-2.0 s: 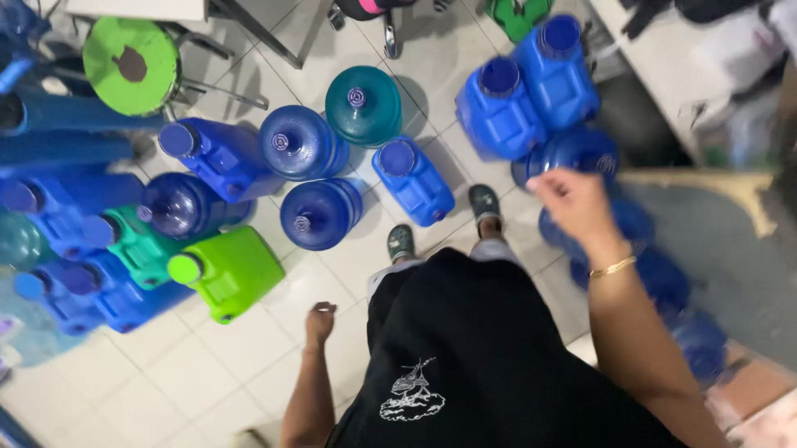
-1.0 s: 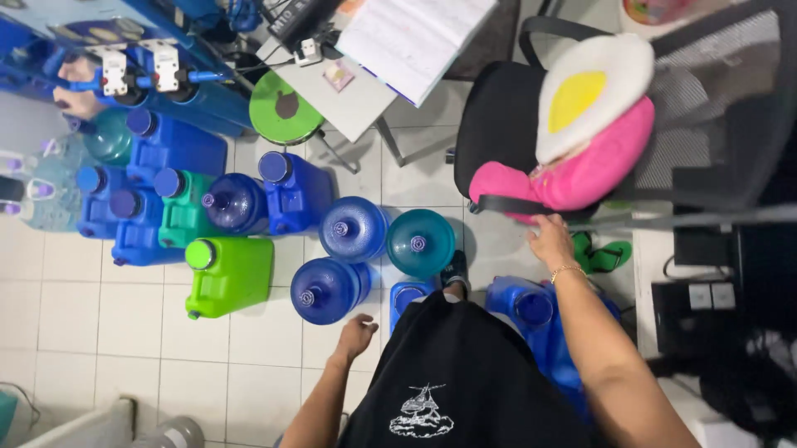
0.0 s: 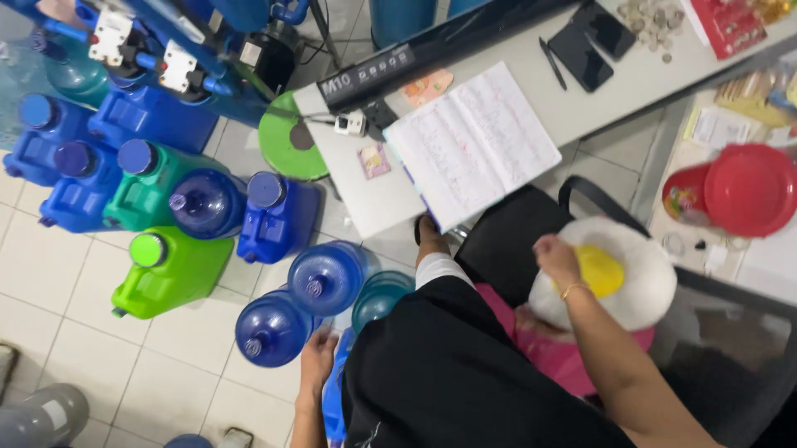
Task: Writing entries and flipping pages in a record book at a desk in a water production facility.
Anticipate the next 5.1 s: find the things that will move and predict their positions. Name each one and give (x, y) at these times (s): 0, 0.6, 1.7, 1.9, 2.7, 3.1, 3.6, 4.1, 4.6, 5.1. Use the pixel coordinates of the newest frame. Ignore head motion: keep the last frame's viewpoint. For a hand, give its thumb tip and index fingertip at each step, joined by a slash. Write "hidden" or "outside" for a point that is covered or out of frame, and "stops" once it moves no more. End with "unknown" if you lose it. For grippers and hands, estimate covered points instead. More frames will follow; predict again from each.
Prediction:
open lined record book: (472, 146) (472, 146) (472, 146) (472, 146) (480, 139) (484, 141) (485, 141) (485, 139) (482, 142) (492, 137)
black office chair with cushions: (567, 292) (579, 258) (597, 211) (587, 199) (578, 189) stops
left hand: (336, 336)/(333, 328) (389, 224)/(354, 210) (396, 220)/(359, 208) (394, 222)/(358, 210) (469, 221)/(472, 222) (453, 214)/(452, 216) (459, 204)/(452, 201) (469, 183)/(444, 176) (466, 192)/(459, 183) (464, 188)/(451, 178)
right hand: (541, 246)/(535, 247) (569, 197)/(582, 181) (564, 179)/(571, 168) (567, 170)/(563, 162) (547, 185)/(539, 181) (587, 132)/(590, 119) (537, 167)/(546, 131) (533, 209)/(523, 180) (540, 165)/(559, 123) (535, 230)/(503, 183)

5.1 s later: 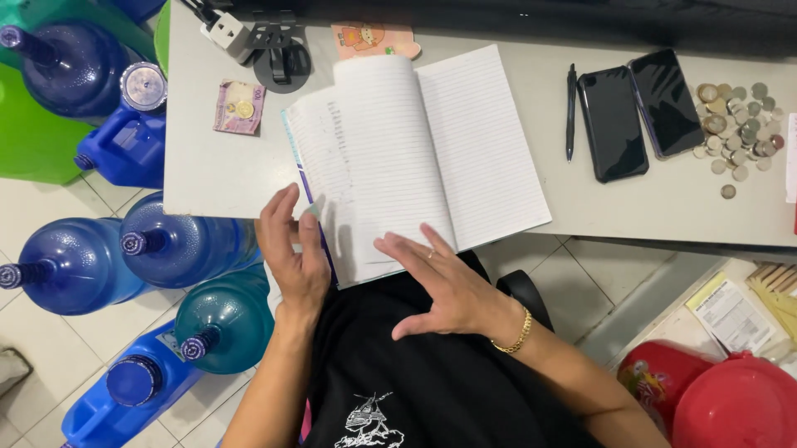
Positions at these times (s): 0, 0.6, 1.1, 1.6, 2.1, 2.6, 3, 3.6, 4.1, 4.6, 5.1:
open lined record book: (421, 164) (418, 167) (420, 163) (425, 163) (422, 165) (423, 170) (421, 172) (420, 170) (409, 173) (406, 169) (401, 168)
black pen: (570, 112) (570, 112) (570, 112) (572, 103) (574, 104) (507, 317) (526, 316) (442, 202) (458, 204) (444, 207) (439, 212)
left hand: (309, 216)/(297, 188) (354, 219)/(354, 200) (342, 222)/(338, 217) (337, 231)/(328, 231) (360, 227)/(364, 221) (370, 237)/(377, 223) (366, 236)/(374, 222) (373, 223)/(375, 224) (377, 222)/(377, 226) (374, 222)/(375, 225) (366, 218)/(373, 228)
right hand: (390, 350)/(380, 242) (504, 223)/(519, 193) (554, 133)/(552, 133) (563, 108)/(560, 120) (564, 133)/(576, 142) (510, 332)/(503, 332) (517, 331)/(507, 331) (382, 204)/(390, 194) (390, 198)/(407, 194) (385, 199)/(398, 220) (381, 200)/(393, 221)

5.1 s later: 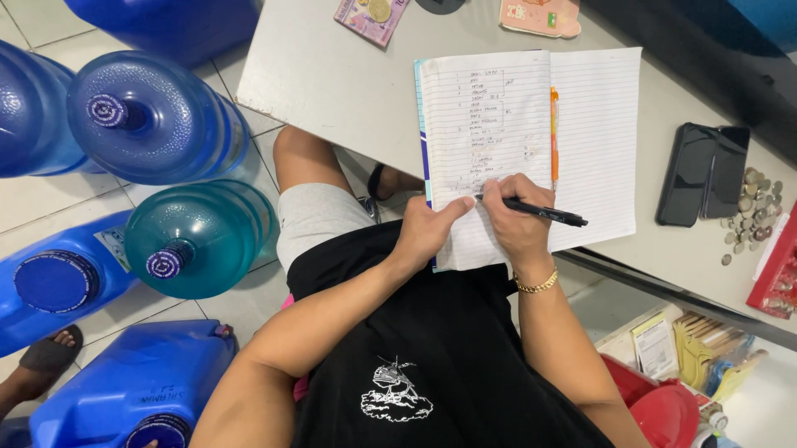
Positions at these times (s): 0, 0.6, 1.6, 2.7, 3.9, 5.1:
black pen: (534, 209) (531, 210) (533, 212) (550, 204) (610, 220) (585, 210)
left hand: (478, 195)/(468, 205) (476, 195)/(467, 203) (476, 197)/(466, 205) (468, 196)/(465, 208) (553, 312)/(528, 299) (520, 286)/(538, 222)
right hand: (490, 179)/(500, 207) (490, 179)/(499, 208) (496, 179)/(503, 209) (503, 177)/(510, 202) (563, 183)/(588, 182) (552, 174)/(554, 203)

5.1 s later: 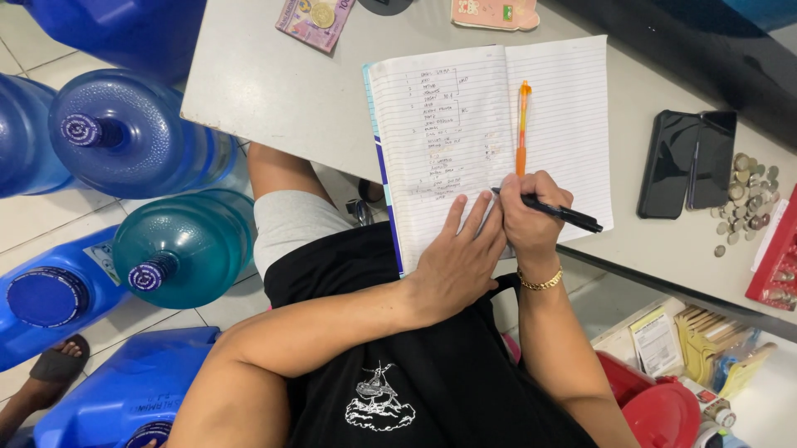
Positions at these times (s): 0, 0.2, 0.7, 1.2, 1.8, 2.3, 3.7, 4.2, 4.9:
black pen: (549, 209) (554, 209) (561, 203) (555, 200) (547, 201) (550, 200) (558, 188) (559, 186) (556, 192)
orange pen: (522, 129) (522, 129) (527, 129) (532, 129) (513, 135) (545, 119) stops
right hand: (515, 173)/(518, 202) (518, 171)/(521, 199) (522, 169)/(525, 194) (517, 165)/(521, 191) (514, 168)/(519, 194) (516, 166)/(519, 194) (514, 158)/(522, 183) (517, 154)/(524, 181) (514, 150)/(513, 168)

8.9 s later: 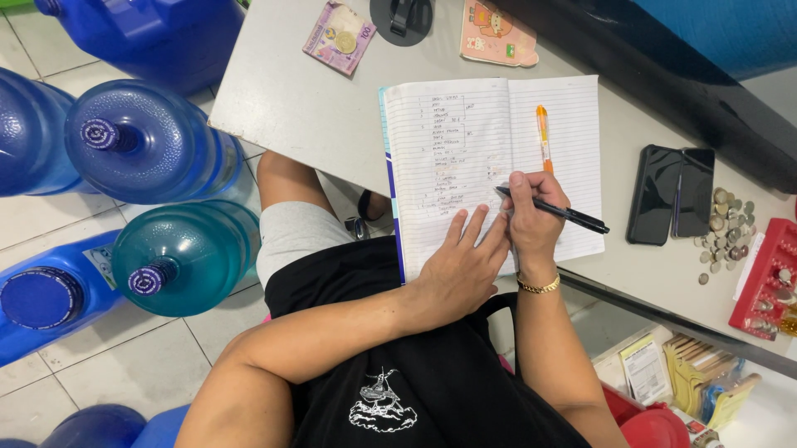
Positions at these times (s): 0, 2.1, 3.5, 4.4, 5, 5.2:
black pen: (553, 209) (542, 207) (541, 219) (539, 216) (566, 234) (559, 229)
left hand: (490, 292)/(506, 234) (483, 261)/(484, 248) (479, 265)/(482, 251) (478, 260)/(480, 249) (483, 288)/(499, 245) (478, 292)/(500, 246)
right hand: (517, 170)/(513, 189) (524, 199)/(537, 194) (521, 205)/(533, 201) (520, 204)/(533, 199) (526, 202)/(540, 199) (506, 192)/(523, 194)

